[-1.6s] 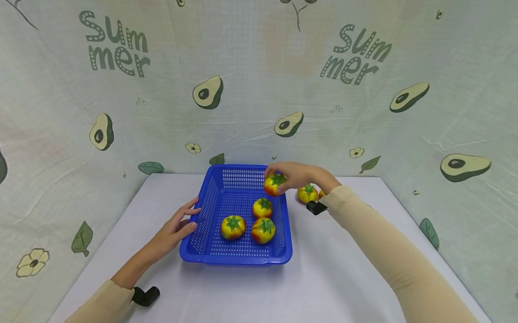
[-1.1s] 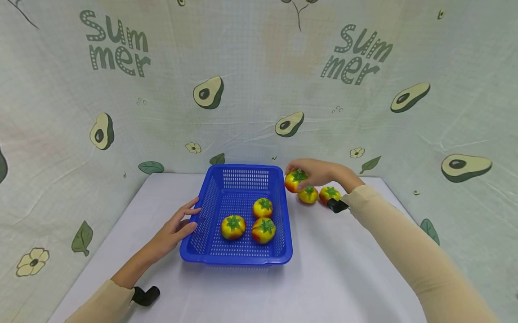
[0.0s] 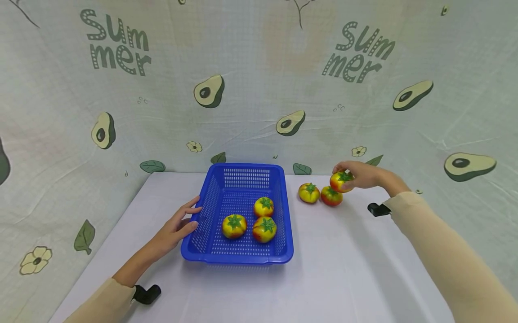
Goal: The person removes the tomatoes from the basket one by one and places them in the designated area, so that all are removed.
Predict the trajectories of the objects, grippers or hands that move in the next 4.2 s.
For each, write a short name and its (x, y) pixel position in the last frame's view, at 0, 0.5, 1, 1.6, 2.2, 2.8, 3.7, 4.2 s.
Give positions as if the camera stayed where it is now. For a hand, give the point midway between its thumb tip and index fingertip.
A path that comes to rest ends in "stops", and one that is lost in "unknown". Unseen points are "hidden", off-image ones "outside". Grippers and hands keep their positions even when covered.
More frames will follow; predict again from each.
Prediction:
yellow-red tomato: (341, 182) (353, 184) (357, 188) (358, 193) (361, 197) stops
right hand: (340, 183) (352, 184) (356, 189) (357, 194) (360, 197) (359, 197) (356, 193) (333, 182)

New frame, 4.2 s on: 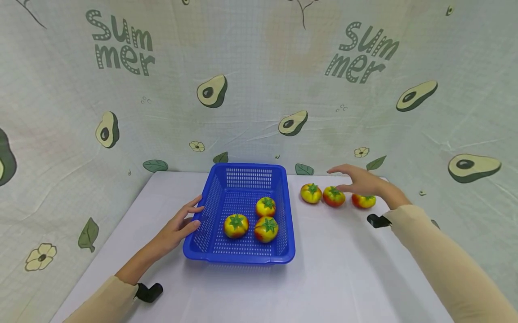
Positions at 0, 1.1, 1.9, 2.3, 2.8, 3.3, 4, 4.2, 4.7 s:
yellow-red tomato: (265, 207) (265, 207) (265, 207) (265, 207) (263, 207) (261, 207) (258, 206) (258, 204) (263, 194)
right hand: (335, 183) (280, 192) (268, 206) (265, 211) (262, 213) (258, 213) (255, 209) (254, 207) (259, 198)

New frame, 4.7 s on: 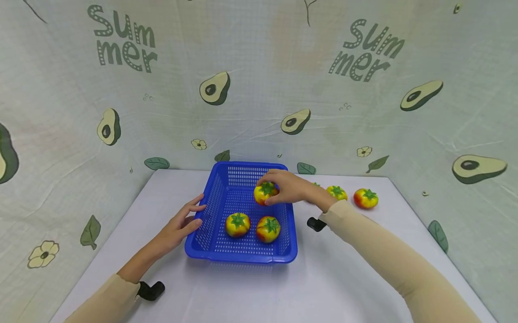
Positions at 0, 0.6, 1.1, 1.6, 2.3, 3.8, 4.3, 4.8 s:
yellow-red tomato: (265, 193) (285, 187) (302, 188) (314, 198) (317, 212) (318, 216) stops
right hand: (262, 197) (281, 189) (299, 191) (311, 201) (314, 214) stops

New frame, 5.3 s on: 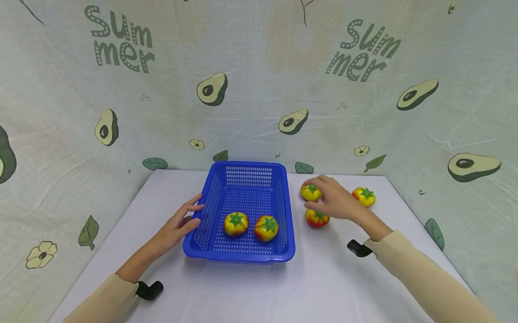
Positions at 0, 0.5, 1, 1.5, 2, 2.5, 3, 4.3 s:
right hand: (307, 197) (282, 190) (260, 191) (245, 200) (238, 209) (232, 215) (229, 222) (229, 228)

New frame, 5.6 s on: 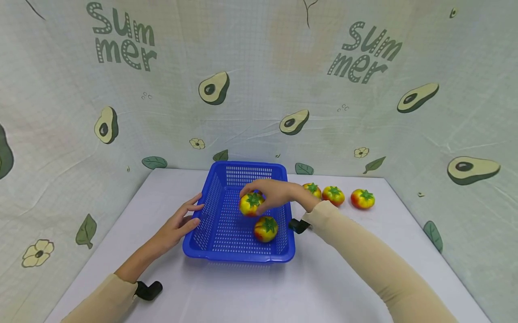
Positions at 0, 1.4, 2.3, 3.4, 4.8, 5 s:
yellow-red tomato: (252, 204) (311, 191) (337, 203) (343, 215) stops
right hand: (248, 207) (309, 193) (335, 204) (342, 215) stops

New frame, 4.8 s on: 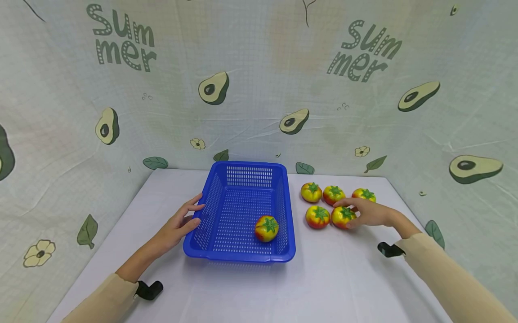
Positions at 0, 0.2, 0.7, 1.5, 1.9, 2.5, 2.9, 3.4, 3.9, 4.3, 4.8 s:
right hand: (343, 219) (343, 218) (347, 212) (325, 199) (299, 201) (272, 216) (266, 225) (264, 233) (262, 238) (260, 238) (257, 237)

